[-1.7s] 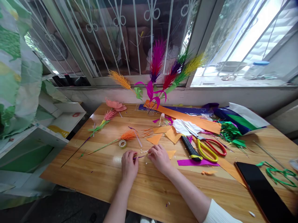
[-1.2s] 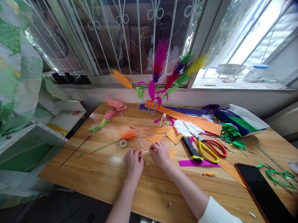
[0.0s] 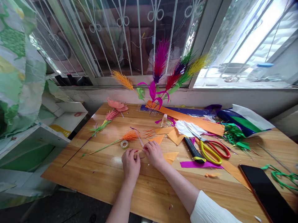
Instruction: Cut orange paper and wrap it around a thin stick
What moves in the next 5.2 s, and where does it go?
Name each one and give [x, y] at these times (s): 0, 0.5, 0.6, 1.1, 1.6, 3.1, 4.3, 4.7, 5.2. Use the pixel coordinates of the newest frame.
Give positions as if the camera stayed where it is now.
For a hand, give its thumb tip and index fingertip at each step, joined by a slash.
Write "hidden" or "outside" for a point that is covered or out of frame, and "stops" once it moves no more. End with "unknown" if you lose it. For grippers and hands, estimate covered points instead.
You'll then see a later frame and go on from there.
thin wooden stick: hidden [150, 153] [153, 152] [165, 156] [169, 157] [171, 159] [171, 157] [169, 158] [174, 154]
left hand: [137, 154]/[138, 151] [147, 150]/[150, 151] [152, 151]/[156, 154] [166, 155]/[168, 157] [168, 155]/[170, 158] [173, 160]/[172, 159] [169, 156]/[171, 160] [170, 157]/[172, 160] [169, 158]/[167, 159]
right hand: [144, 150]/[144, 150] [151, 149]/[151, 151] [155, 151]/[155, 153] [167, 156]/[168, 157] [172, 159]/[170, 162] [174, 160]/[173, 160] [176, 157]/[175, 158] [171, 160]/[169, 160] [179, 158]/[177, 155]

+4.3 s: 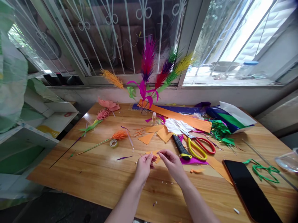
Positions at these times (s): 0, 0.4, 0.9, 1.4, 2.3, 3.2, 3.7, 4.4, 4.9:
thin wooden stick: [156, 154] [154, 155] [159, 151] [153, 158] [154, 157] [156, 159] [156, 160] [155, 161] hidden
left hand: [154, 153]/[156, 157] [154, 154]/[157, 157] [154, 155]/[153, 156] [151, 154]/[150, 156] [148, 153]/[152, 156] [146, 158]/[149, 155] [153, 162]/[156, 161] [153, 162]/[156, 161] [153, 165]/[156, 161]
right hand: [160, 153]/[159, 155] [156, 156]/[154, 157] [163, 154]/[162, 152] [156, 160]/[153, 158] [156, 156]/[154, 158] [159, 158]/[157, 160] [158, 160]/[157, 162] stops

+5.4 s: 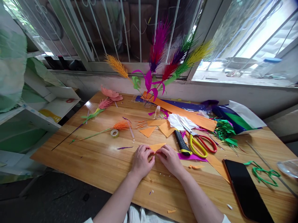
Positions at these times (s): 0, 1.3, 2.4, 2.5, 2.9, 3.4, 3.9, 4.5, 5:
left hand: [152, 156]/[155, 154] [151, 154]/[153, 155] [152, 157]/[156, 151] [153, 159]/[156, 151] [153, 159]/[156, 149] [153, 160]/[155, 147] [153, 160]/[156, 146] [153, 159]/[156, 145] [154, 158]/[156, 144]
right hand: [159, 153]/[157, 154] [157, 152]/[157, 153] [156, 152]/[155, 153] [156, 151]/[155, 153] [157, 151]/[157, 151] [158, 149]/[157, 148] [158, 148]/[159, 149] [159, 148]/[158, 148] [159, 148]/[158, 146]

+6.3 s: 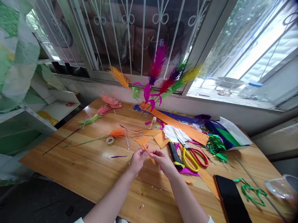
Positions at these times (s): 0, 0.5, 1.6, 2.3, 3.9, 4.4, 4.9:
orange paper triangle: [150, 155] [152, 166] [155, 169] [152, 170] [150, 159] [150, 159] [152, 159]
left hand: [148, 151]/[148, 146] [154, 158]/[158, 158] [153, 158]/[159, 159] [152, 158]/[156, 158] unknown
right hand: [150, 153]/[149, 154] [151, 162]/[147, 163] [153, 164]/[151, 173] [153, 164]/[149, 173] [151, 154]/[145, 161] [149, 156]/[142, 165] [151, 155]/[145, 163]

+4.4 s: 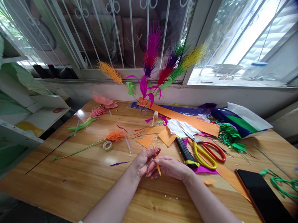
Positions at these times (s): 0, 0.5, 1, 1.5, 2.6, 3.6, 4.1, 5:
orange paper triangle: [157, 162] [161, 162] [156, 161] [154, 162] [155, 159] [154, 158] [154, 160] [153, 156]
left hand: [156, 149]/[159, 151] [157, 150]/[162, 149] [154, 146]/[158, 148] [154, 147]/[155, 149] [154, 148]/[155, 147] [153, 145]/[156, 147] [153, 147]/[153, 147] [151, 145]/[152, 144]
right hand: [156, 159]/[149, 171] [159, 157]/[152, 168] [157, 160]/[149, 170] [154, 161]/[147, 171] [155, 159]/[150, 168] [155, 162]/[148, 171] [155, 162]/[148, 171] [155, 158]/[150, 165]

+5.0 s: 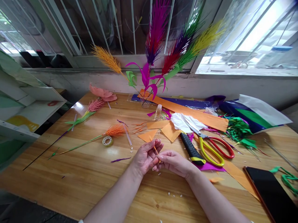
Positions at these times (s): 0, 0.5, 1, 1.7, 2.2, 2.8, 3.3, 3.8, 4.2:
orange paper triangle: [157, 154] [160, 152] [157, 157] [157, 153] [156, 154] [155, 152] [154, 149] [155, 152] [156, 152]
left hand: [154, 142]/[156, 141] [156, 144]/[160, 141] [153, 143]/[159, 144] [153, 140]/[162, 144] [154, 140]/[157, 143] stops
right hand: [160, 157]/[154, 163] [162, 155]/[157, 161] [160, 161]/[154, 166] [160, 163]/[152, 168] [158, 165]/[152, 172] [155, 161]/[154, 162] [159, 159]/[153, 159] [155, 165]/[157, 165] [157, 165]/[158, 168]

